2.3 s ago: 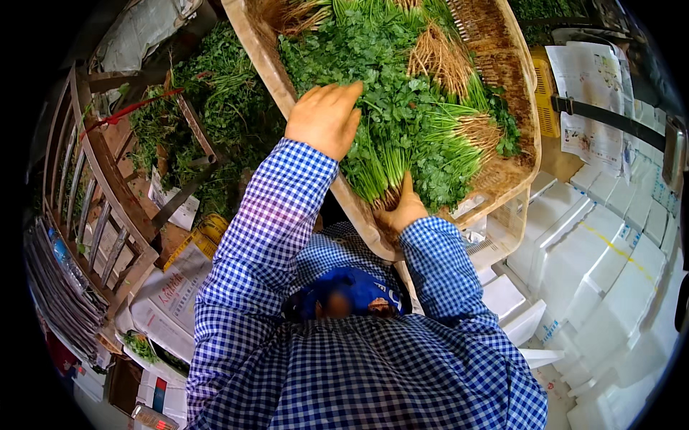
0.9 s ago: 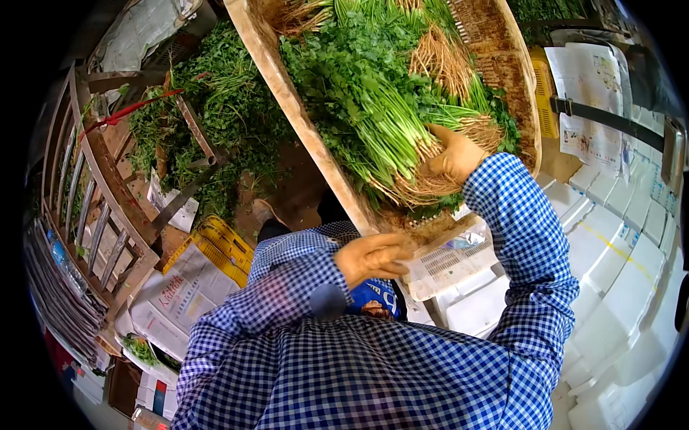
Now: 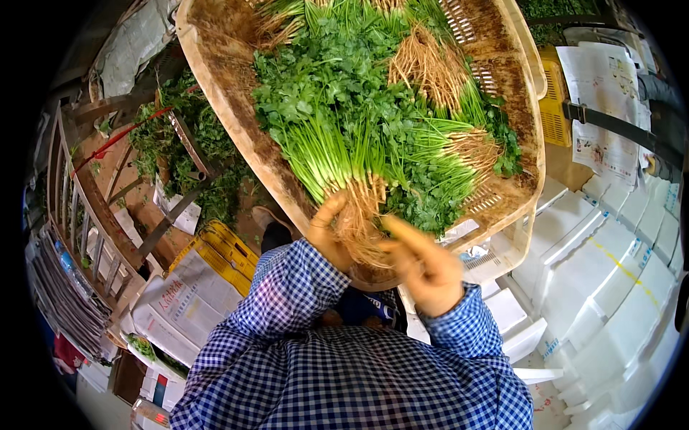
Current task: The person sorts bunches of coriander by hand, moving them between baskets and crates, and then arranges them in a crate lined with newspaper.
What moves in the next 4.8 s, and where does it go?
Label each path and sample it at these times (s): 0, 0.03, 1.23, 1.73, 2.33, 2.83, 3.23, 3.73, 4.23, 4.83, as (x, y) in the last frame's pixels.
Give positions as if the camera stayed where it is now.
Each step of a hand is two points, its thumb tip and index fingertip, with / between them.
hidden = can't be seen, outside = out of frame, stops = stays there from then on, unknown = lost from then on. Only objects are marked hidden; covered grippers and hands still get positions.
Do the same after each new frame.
large bunch of coriander with roots: (328, 145) (326, 146) (324, 153) (322, 153) (330, 142) (368, 150) (107, 220) (76, 252) (98, 228) (103, 214)
beige plastic basket of coriander: (371, 118) (371, 118) (371, 118) (378, 123) (398, 88) (386, 56) (392, 87) (352, 89) (358, 47) (358, 47)
left hand: (339, 196)/(363, 190) (339, 195)/(362, 189) (343, 195)/(363, 184) (342, 193)/(359, 187) (358, 193)/(374, 191) (403, 284)/(444, 248) (235, 401)/(261, 364) (106, 282)/(102, 263) (141, 311)/(134, 294) (126, 272)/(107, 244)
right hand: (395, 249)/(397, 213) (410, 241)/(409, 212) (365, 164)/(379, 171) (361, 179)/(365, 172) (368, 175)/(367, 174) (364, 184)/(372, 175) (373, 172)/(382, 158) (254, 178)/(245, 142) (115, 200)/(89, 218) (135, 188)/(117, 189)

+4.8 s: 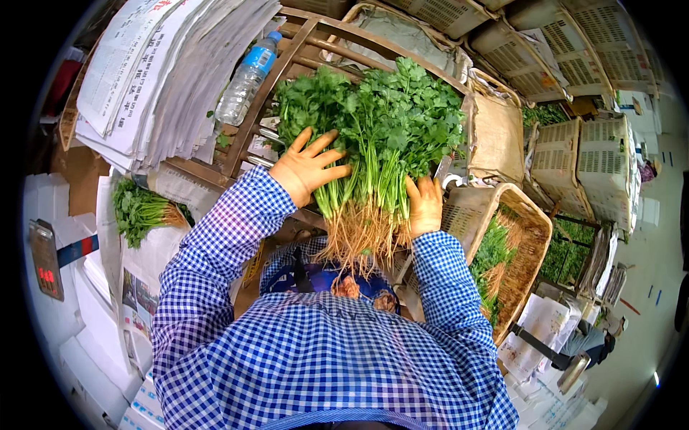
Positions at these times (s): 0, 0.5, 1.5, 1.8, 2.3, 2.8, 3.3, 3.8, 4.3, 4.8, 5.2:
large bunch of coriander with roots: (371, 156) (359, 154) (340, 177) (342, 178) (343, 164) (341, 159) (347, 166) (351, 173) (341, 177) (339, 171) (330, 169)
left hand: (305, 190)/(347, 168) (298, 182)/(336, 155) (288, 128)/(287, 127) (332, 169)/(313, 128) (306, 156)/(280, 111) (358, 199)/(369, 163) (357, 196)/(357, 161) (384, 192)/(375, 161) (354, 183)/(332, 151) (336, 157)/(314, 128) (329, 159)/(308, 128)
right hand: (412, 195)/(404, 175) (404, 192)/(393, 174) (399, 164)/(407, 152) (360, 173)/(387, 149) (389, 183)/(410, 153) (385, 101)/(383, 95) (425, 178)/(428, 167) (425, 158)/(431, 136) (355, 138)/(359, 112) (356, 130)/(358, 106) (345, 126)/(348, 102)

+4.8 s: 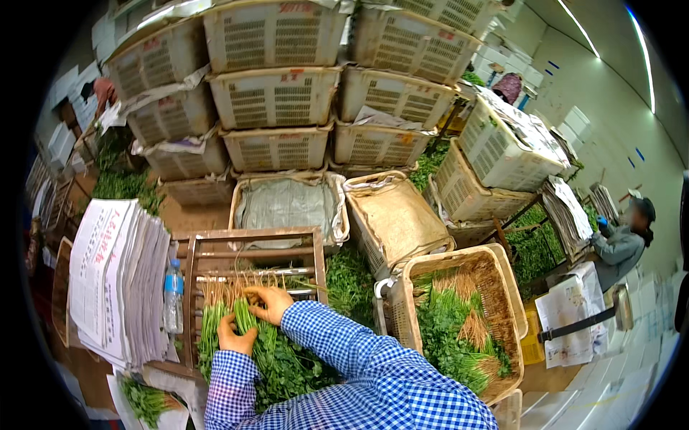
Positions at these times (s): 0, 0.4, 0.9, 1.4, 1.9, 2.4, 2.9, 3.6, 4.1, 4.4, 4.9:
large bunch of coriander with roots: (258, 339) (253, 340) (249, 348) (254, 342) (254, 341) (245, 345) (243, 349) (239, 346) (241, 342) (240, 342) (261, 339)
left hand: (253, 329)/(230, 315) (247, 333)/(225, 317) (233, 336)/(214, 318) (276, 343)/(264, 316) (280, 340)/(266, 314) (280, 341)/(268, 315) (283, 341)/(270, 316) (287, 338)/(275, 317) (280, 343)/(272, 320) (221, 316)/(224, 301) (250, 313)/(261, 301)
right hand: (251, 307)/(246, 288) (245, 306)/(241, 287) (243, 311)/(238, 286) (320, 280)/(324, 264) (313, 277)/(315, 278) (242, 295)/(248, 289) (231, 307)/(235, 300) (239, 312)/(241, 295) (251, 304)/(259, 296) (253, 310)/(253, 305) (246, 366)/(231, 357)

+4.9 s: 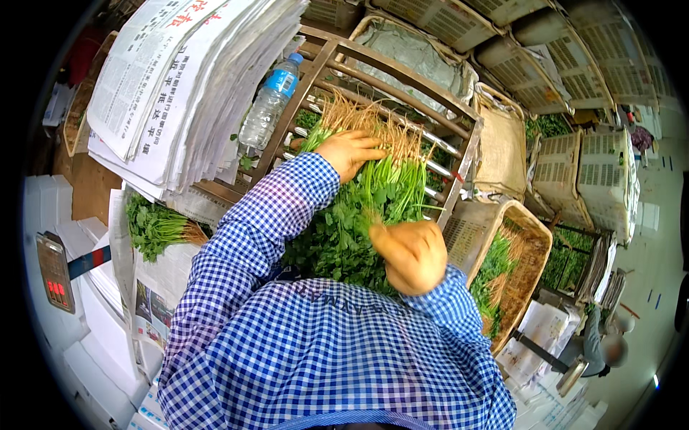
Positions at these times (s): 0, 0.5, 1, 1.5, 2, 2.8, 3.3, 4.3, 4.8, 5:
large bunch of coriander with roots: (361, 193) (366, 199) (352, 192) (362, 187) (346, 192) (338, 192) (337, 188) (342, 191) (358, 185) (357, 191)
small coriander sprig: (374, 215) (484, 170) hidden hidden hidden hidden hidden hidden hidden hidden
small coriander sprig: hidden hidden hidden hidden hidden hidden hidden (341, 147) (338, 222) (337, 290)
left hand: (361, 158)/(383, 152) (355, 140)/(369, 117) (376, 232)/(399, 212) (378, 233)/(401, 213) (373, 236)/(390, 218) (374, 229)/(378, 215) (379, 231)/(386, 214) (341, 135)/(329, 108) (345, 141)/(327, 107) (341, 139)/(322, 105)
right hand: (383, 241)/(376, 226) (494, 212)/(508, 196) (381, 162)/(393, 145) (483, 116)/(468, 113) (353, 113)/(357, 107) (319, 137)/(324, 123) (325, 136)/(332, 133) (348, 148)/(348, 141) (302, 219)/(294, 214) (377, 262)/(361, 266)

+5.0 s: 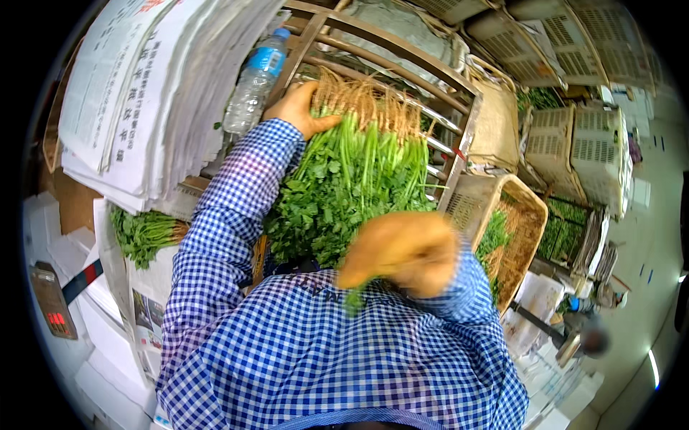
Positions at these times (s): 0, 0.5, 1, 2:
large bunch of coriander with roots: (353, 172) (337, 173) (329, 174) (308, 170)
left hand: (335, 117)/(311, 82) (315, 113)/(296, 78) (389, 183)/(390, 161) (257, 126)/(230, 113)
right hand: (395, 263)/(379, 269) (406, 185)/(405, 172) (390, 189)/(388, 177) (377, 164)/(392, 150)

